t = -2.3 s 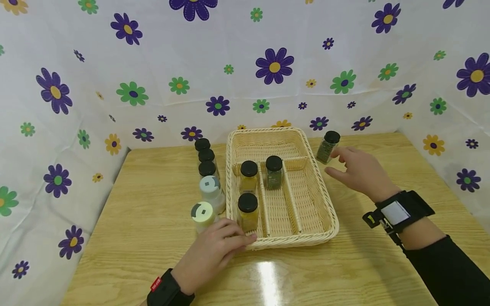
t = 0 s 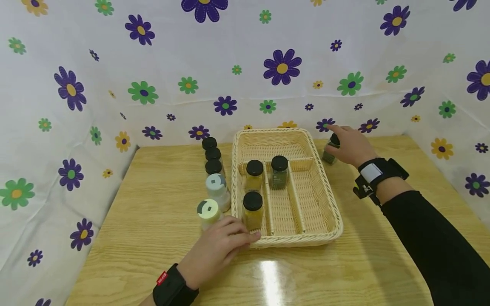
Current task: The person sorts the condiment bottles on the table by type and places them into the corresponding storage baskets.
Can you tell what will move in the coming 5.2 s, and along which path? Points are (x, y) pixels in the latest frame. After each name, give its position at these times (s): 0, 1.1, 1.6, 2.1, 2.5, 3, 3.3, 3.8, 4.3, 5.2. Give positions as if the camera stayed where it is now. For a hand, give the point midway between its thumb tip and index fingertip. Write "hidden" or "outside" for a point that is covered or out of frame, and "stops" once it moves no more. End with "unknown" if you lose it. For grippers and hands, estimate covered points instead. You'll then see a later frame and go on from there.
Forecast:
black-lidded jar of green herbs: (331, 150) (333, 152) (336, 155) (347, 159) (345, 161) (326, 170) (318, 175) (307, 182) (297, 189) (286, 198)
right hand: (313, 139) (315, 141) (320, 144) (331, 145) (328, 145) (309, 154) (300, 160) (289, 168) (280, 174) (269, 185)

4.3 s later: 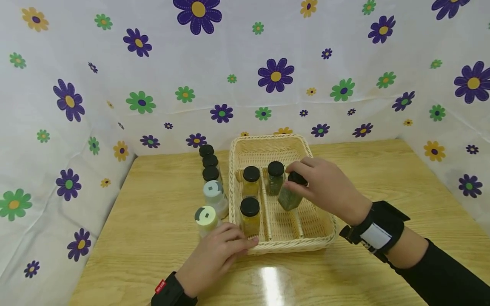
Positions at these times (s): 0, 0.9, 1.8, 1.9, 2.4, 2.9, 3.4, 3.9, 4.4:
black-lidded jar of green herbs: (292, 192) (282, 202) (281, 209) (281, 209) (281, 211) stops
right hand: (275, 178) (266, 189) (263, 196) (263, 197) (262, 198) stops

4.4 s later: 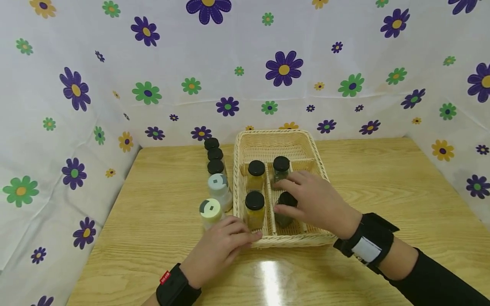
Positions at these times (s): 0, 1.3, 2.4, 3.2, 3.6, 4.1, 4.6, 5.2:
white shaker with pale green lid: (212, 215) (212, 215) (217, 221) (217, 219) (217, 198) (232, 175) (244, 154) (250, 138)
left hand: (247, 234) (231, 213) (222, 208) (219, 206) (221, 186) (238, 163) (249, 142) (254, 127)
right hand: (266, 195) (323, 218) (322, 217) (322, 217) (321, 217) (322, 216) stops

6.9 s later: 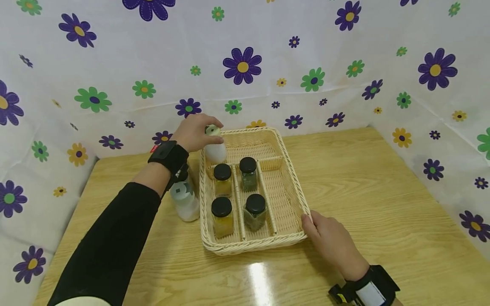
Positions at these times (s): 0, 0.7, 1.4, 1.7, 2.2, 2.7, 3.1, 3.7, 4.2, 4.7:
left hand: (217, 134) (220, 136) (223, 143) (222, 144) (216, 141) (202, 162) (195, 187) (186, 197) (185, 194) (188, 192)

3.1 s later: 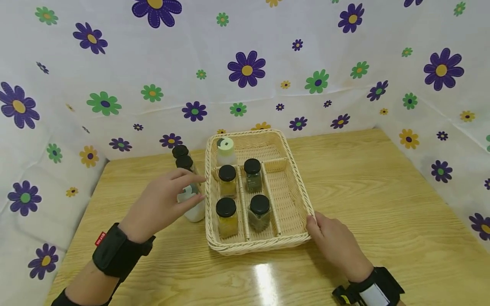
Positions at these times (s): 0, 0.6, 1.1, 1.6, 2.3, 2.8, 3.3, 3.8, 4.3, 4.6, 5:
white shaker with pale blue lid: (191, 202) (191, 202) (191, 202) (191, 202) (193, 203) (193, 203) (193, 205) (190, 206) (184, 194) (186, 184) (199, 171)
left hand: (200, 187) (191, 197) (191, 195) (194, 192) (198, 193) (199, 195) (198, 196) (192, 198) (188, 184) (190, 175) (203, 161)

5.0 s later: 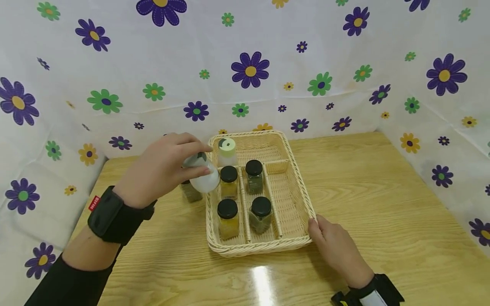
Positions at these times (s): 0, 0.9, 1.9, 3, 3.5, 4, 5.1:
white shaker with pale blue lid: (201, 172) (232, 151) (246, 141) (257, 139) (260, 143) (262, 144) (260, 148)
left hand: (206, 162) (235, 141) (250, 132) (261, 130) (263, 134) (265, 138) (262, 146)

